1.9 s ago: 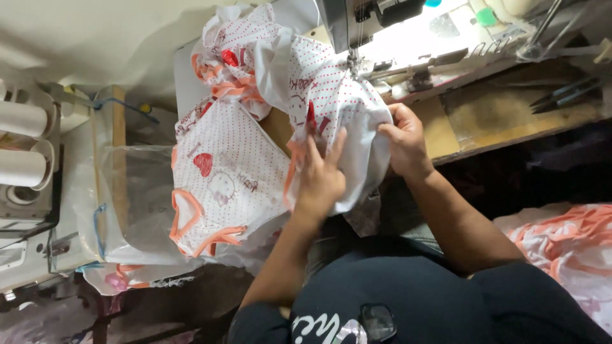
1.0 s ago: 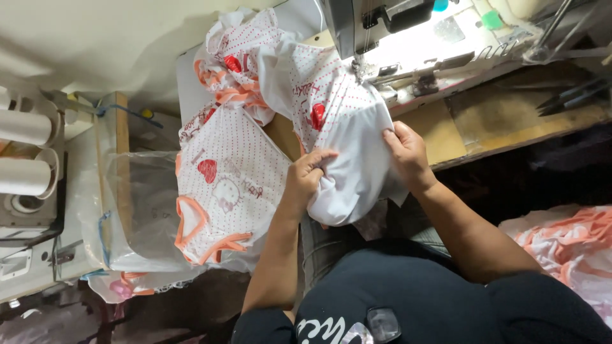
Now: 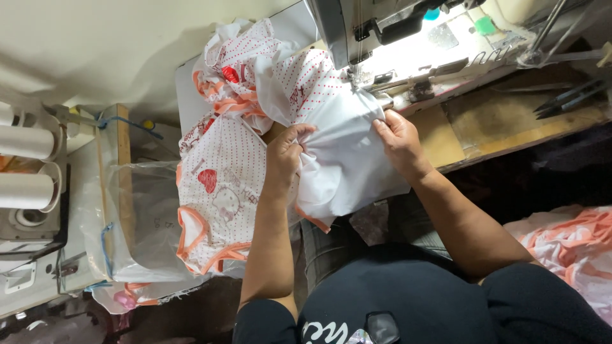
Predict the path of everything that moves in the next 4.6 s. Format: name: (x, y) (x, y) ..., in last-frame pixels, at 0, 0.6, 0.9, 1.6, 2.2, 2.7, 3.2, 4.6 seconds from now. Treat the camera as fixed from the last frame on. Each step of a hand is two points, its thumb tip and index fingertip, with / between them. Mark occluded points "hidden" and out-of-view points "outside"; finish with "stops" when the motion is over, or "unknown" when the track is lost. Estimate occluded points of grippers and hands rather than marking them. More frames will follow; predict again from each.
white dotted shirt with orange trim: (337, 132) (317, 100) (311, 94) (301, 89) (280, 59) (271, 75) (273, 75) (282, 67)
crumpled white and orange shirts: (231, 75) (231, 75) (231, 75) (231, 75) (218, 86) (218, 95) (224, 92) (239, 92)
left hand: (298, 152)/(316, 132) (338, 121)/(346, 101) (369, 127)/(372, 107) (337, 165)/(336, 169) (273, 107)/(262, 84) (266, 114)/(265, 99) (263, 116)/(262, 94) (259, 206)/(254, 196)
right hand: (378, 120)/(379, 132) (373, 120)/(374, 129) (374, 116)/(375, 131) (364, 141)/(373, 153) (361, 142)/(364, 147) (362, 149)/(361, 151) (360, 147)/(361, 152) (269, 190)/(253, 189)

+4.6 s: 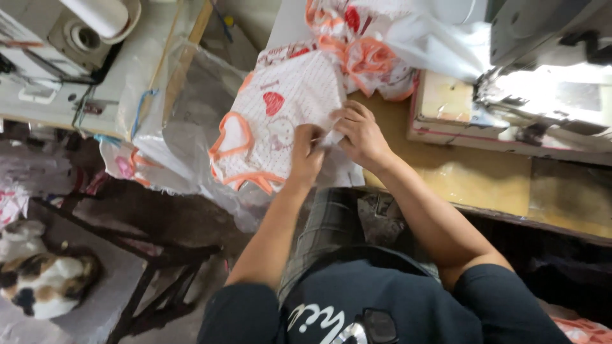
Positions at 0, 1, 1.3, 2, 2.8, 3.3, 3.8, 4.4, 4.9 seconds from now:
white dotted shirt with orange trim: (282, 124) (422, 166) (426, 166) (404, 155) (426, 151) (446, 118) (442, 125) (449, 119) (445, 83)
left hand: (318, 148)/(319, 137) (470, 113)/(481, 99) (462, 110)/(484, 112) (478, 136)/(490, 106) (461, 95)/(468, 71) (442, 136)/(450, 115) (421, 163)/(435, 153) (433, 108)/(443, 103) (477, 138)/(491, 123)
right hand: (344, 138)/(334, 128) (483, 128)/(492, 120) (482, 140)/(481, 135) (469, 148)/(459, 156) (471, 136)/(462, 145) (482, 131)/(473, 141) (479, 134)/(473, 144) (478, 133)/(471, 145) (479, 131)/(467, 141)

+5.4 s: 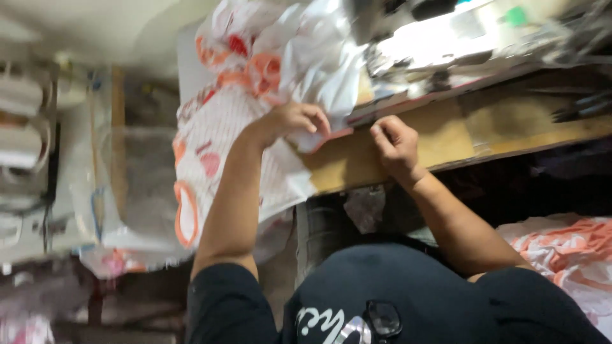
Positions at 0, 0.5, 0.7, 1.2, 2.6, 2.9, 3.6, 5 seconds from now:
white dotted shirt with orange trim: (316, 72) (295, 60) stops
white dotted shirt with orange trim: (220, 158) (218, 169) (206, 173) (254, 239) (347, 164) (351, 161) (337, 153) (374, 141)
left hand: (314, 131)/(321, 126) (286, 191)/(281, 188) (278, 189)/(278, 190) (225, 257)/(240, 242) (369, 81)/(378, 82) (374, 77)/(380, 80) (391, 99)/(376, 69) (337, 142)/(333, 102)
right hand: (375, 127)/(373, 130) (359, 130)/(358, 130) (294, 166)/(288, 164) (354, 157)/(364, 164) (393, 101)/(387, 96) (379, 111)/(377, 121) (393, 103)/(384, 109) (388, 102)/(385, 116)

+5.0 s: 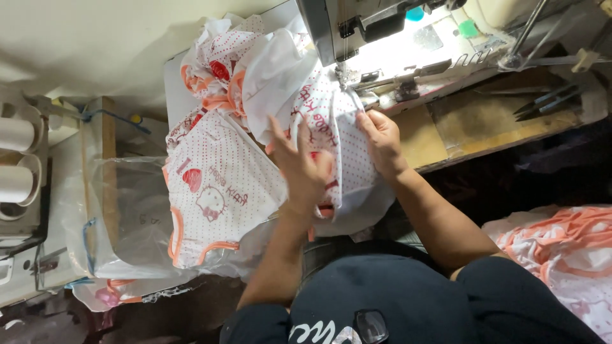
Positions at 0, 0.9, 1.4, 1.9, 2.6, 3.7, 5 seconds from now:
white dotted shirt with orange trim: (339, 153) (328, 144) (327, 138) (328, 135) (332, 131) (328, 137) (322, 107)
left hand: (316, 157)/(306, 120) (287, 148)/(302, 128) (327, 189)/(336, 176) (317, 160)/(332, 147) (313, 158)/(323, 131) (321, 66)/(320, 33) (322, 83)/(319, 62)
right hand: (359, 116)/(358, 129) (360, 124)/(358, 132) (361, 119)/(359, 127) (364, 114)/(363, 124) (366, 115)/(366, 125) (361, 125)/(370, 139) (363, 119)/(363, 130)

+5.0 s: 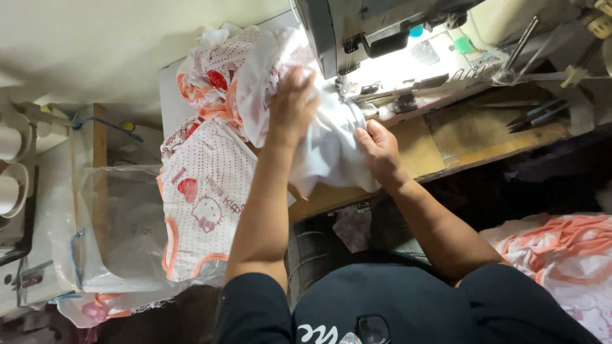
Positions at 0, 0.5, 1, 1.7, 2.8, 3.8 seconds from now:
white dotted shirt with orange trim: (320, 119) (299, 95) (300, 105) (281, 74) stops
white dotted shirt with orange trim: (206, 196) (206, 196) (206, 196) (195, 199) (178, 214) (334, 182)
crumpled white and orange shirts: (210, 78) (210, 78) (223, 87) (215, 76) stops
left hand: (318, 94)/(316, 74) (352, 135)/(355, 116) (276, 120)/(280, 111) (269, 206)/(266, 201) (201, 244)/(196, 231) (331, 119)/(338, 112)
right hand: (358, 129)/(359, 140) (355, 126)/(354, 140) (345, 153)/(343, 155) (328, 155)/(327, 155) (267, 177)/(261, 165) (359, 133)/(359, 127)

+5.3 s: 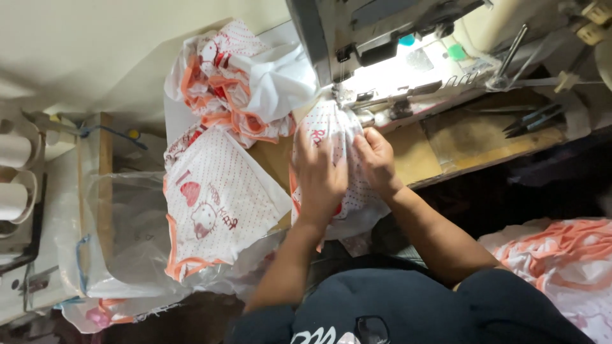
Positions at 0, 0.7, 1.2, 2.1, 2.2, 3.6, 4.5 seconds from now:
white dotted shirt with orange trim: (333, 167) (312, 161) (317, 158) (328, 158) (329, 158) (329, 150) (315, 126)
left hand: (336, 155)/(328, 134) (255, 126)/(265, 121) (324, 207)/(320, 190) (321, 213)/(334, 191) (321, 213)/(335, 191) (306, 169)/(322, 141) (284, 122)/(300, 98)
right hand: (358, 134)/(354, 141) (356, 140)/(354, 149) (354, 140)/(354, 142) (370, 153)/(373, 147) (372, 155)/(371, 149) (361, 136)/(362, 147) (358, 135)/(361, 146)

